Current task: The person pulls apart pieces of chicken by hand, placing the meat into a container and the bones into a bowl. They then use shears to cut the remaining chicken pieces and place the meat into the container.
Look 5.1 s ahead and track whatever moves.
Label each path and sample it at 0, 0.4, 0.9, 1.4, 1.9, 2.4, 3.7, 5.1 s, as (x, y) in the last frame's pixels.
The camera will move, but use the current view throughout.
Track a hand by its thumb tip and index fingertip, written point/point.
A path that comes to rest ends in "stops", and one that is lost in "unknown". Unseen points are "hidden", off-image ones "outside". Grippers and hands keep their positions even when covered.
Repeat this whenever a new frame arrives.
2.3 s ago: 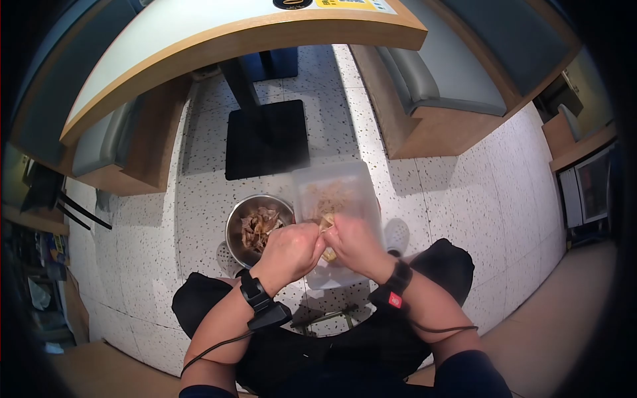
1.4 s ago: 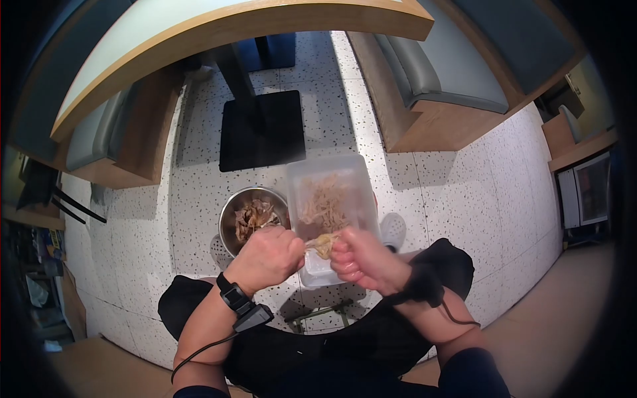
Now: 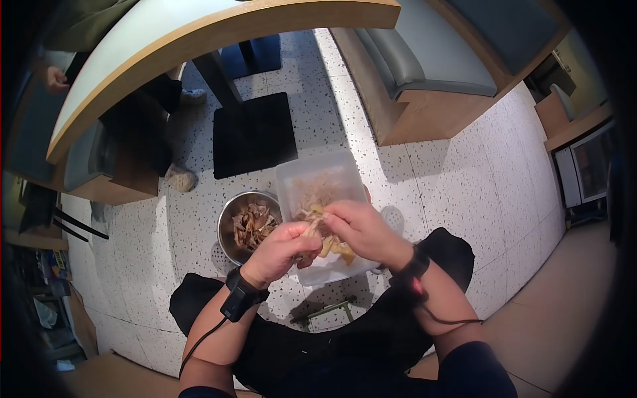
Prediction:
bone-in chicken piece: (313, 225) (322, 224) (320, 216) (309, 216) (301, 217) (301, 221) (288, 233) (295, 220)
left hand: (317, 239)/(318, 247) (319, 236)/(314, 250) (316, 232)/(313, 227) (313, 232)/(304, 210) (307, 227)/(300, 208) (313, 231)/(308, 215) (284, 232)/(290, 221) (295, 230)/(292, 209)
right hand: (328, 220)/(324, 219) (337, 220)/(349, 231) (338, 216)/(334, 225) (330, 212)/(324, 197) (318, 228)/(313, 208) (320, 227)/(315, 214) (347, 180)/(338, 181) (310, 213)/(302, 206)

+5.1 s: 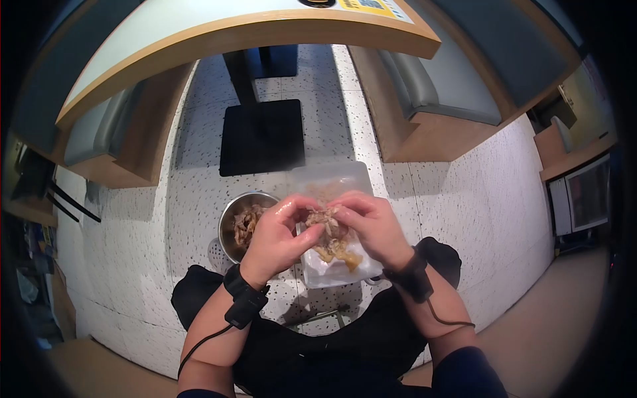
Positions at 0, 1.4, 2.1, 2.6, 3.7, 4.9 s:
bone-in chicken piece: (321, 219) (330, 219) (325, 214) (328, 220) (325, 206) (325, 205)
left hand: (322, 228)/(321, 208) (327, 217)/(330, 223) (324, 219)/(317, 217) (325, 225)/(315, 226) (328, 220)/(331, 223) (317, 220)/(312, 215)
right hand: (337, 213)/(328, 207) (338, 220)/(332, 211) (332, 219)/(329, 210) (333, 228)/(339, 222) (335, 213)/(339, 206) (337, 207)/(343, 206)

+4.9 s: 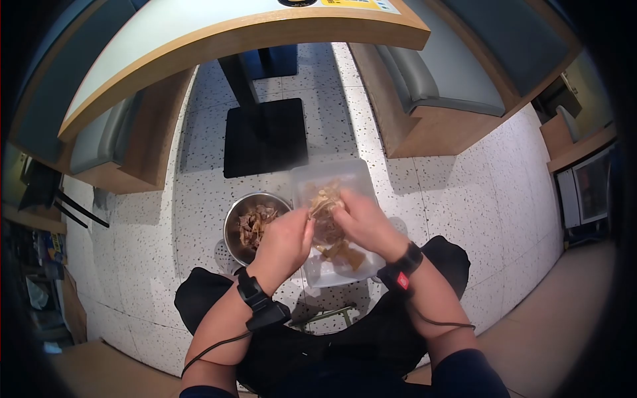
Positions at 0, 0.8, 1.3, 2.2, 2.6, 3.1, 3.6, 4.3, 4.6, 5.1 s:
bone-in chicken piece: (321, 205) (327, 205) (318, 210) (283, 190) (259, 193) (225, 219) (241, 258) (222, 232) (279, 209) (336, 216)
orange-handled kitchen shears: hidden hidden hidden hidden hidden hidden hidden (104, 288) (313, 248) (354, 238)
left hand: (313, 221)/(308, 215) (322, 221)/(321, 228) (309, 220)/(304, 226) (276, 207)/(286, 214) (257, 212)/(265, 221) (227, 233)/(234, 242) (234, 267)/(241, 274) (220, 251)/(234, 254) (277, 229)/(294, 226) (332, 226)/(345, 226)
right hand: (334, 206)/(340, 206) (335, 211)/(347, 209) (328, 223)/(337, 214) (340, 225)/(338, 208) (336, 223)/(327, 198) (201, 273)/(197, 246) (31, 210)/(34, 185) (285, 235)/(269, 250) (354, 251)/(335, 265) (346, 253)/(350, 235)

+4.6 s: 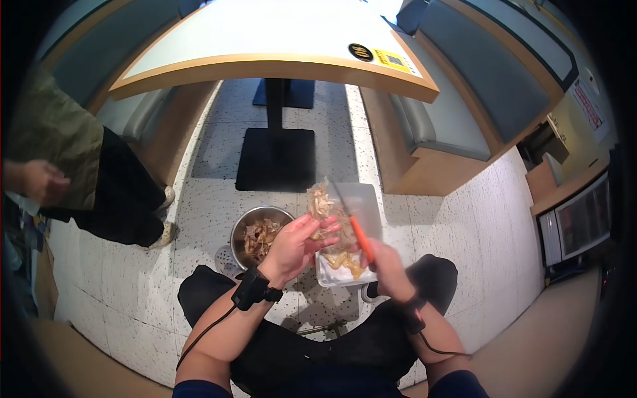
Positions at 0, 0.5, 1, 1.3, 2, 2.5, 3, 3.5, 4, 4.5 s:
bone-in chicken piece: (318, 203) (357, 218) (329, 214) (337, 218) (343, 227) (343, 230) (343, 231) (344, 223) stops
orange-handled kitchen shears: (354, 224) (370, 235) (381, 242) (370, 238) (359, 245) (359, 245) (370, 240) (363, 240) stops
left hand: (316, 218)/(328, 219) (353, 225)/(362, 227) (325, 218)/(332, 225) (333, 221)/(340, 229) (345, 232)/(349, 239) (347, 240)/(348, 247) (342, 239)/(344, 245) (340, 225)/(346, 235) (350, 232)/(352, 245) (346, 230)/(348, 241)
right hand: (373, 241)/(355, 255) (358, 253)/(362, 239) (365, 258)/(385, 242) (353, 256)/(372, 238) (349, 251)/(365, 253) (350, 249)/(360, 262) (361, 238)/(361, 262) (347, 254)/(361, 243) (353, 247)/(366, 246) (351, 248)/(361, 257)

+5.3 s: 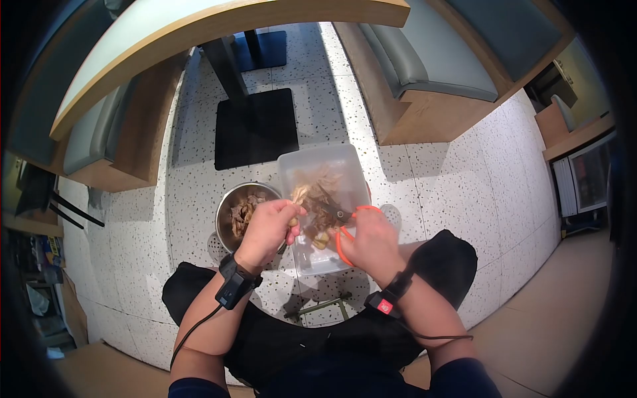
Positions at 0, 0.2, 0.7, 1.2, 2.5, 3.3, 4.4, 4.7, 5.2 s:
bone-in chicken piece: (299, 199) (304, 200) (298, 201) (305, 201) (311, 200) (311, 192) (310, 191) (313, 195) (299, 193)
left hand: (296, 208)/(305, 215) (300, 212)/(307, 220) (297, 210)/(304, 216) (300, 212)/(309, 217) (312, 213)/(319, 221) (302, 207)/(299, 208) (300, 204)/(303, 208) (305, 210)/(301, 214) (295, 203)/(293, 202)
right hand: (335, 234)/(356, 217) (333, 230)/(356, 218) (334, 232)/(355, 219) (334, 231)/(356, 218) (332, 238)/(356, 234) (336, 230)/(359, 216) (353, 210)/(357, 247) (325, 236)/(343, 238) (331, 231)/(357, 220)

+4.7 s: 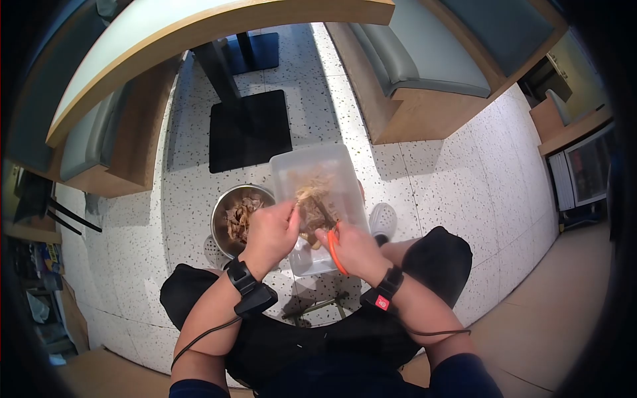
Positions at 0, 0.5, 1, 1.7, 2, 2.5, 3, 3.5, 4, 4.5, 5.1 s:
bone-in chicken piece: (305, 195) (290, 194) (291, 195) (301, 200) (299, 200) (302, 195) (304, 193) (302, 191) (298, 191) (297, 190) (317, 197)
orange-handled kitchen shears: (331, 227) (335, 220) (335, 219) (333, 226) (331, 230) (334, 227) (333, 226) (332, 226) (325, 238) (318, 236) (327, 226)
left hand: (297, 210)/(293, 215) (287, 204)/(285, 203) (287, 205)/(285, 205) (292, 223)/(292, 220) (289, 222)/(290, 217) (293, 217)/(292, 213) (291, 203)/(300, 208) (294, 203)/(297, 208) (295, 203)/(289, 203) (293, 202)/(287, 203) (313, 215)/(310, 206)
right hand: (318, 236)/(337, 238) (324, 231)/(349, 219) (325, 229)/(350, 220) (322, 236)/(348, 233) (319, 236)/(346, 242) (323, 234)/(346, 240) (330, 224)/(340, 254) (332, 219)/(337, 255) (314, 240)/(326, 249) (309, 240)/(318, 259) (314, 226)/(313, 235)

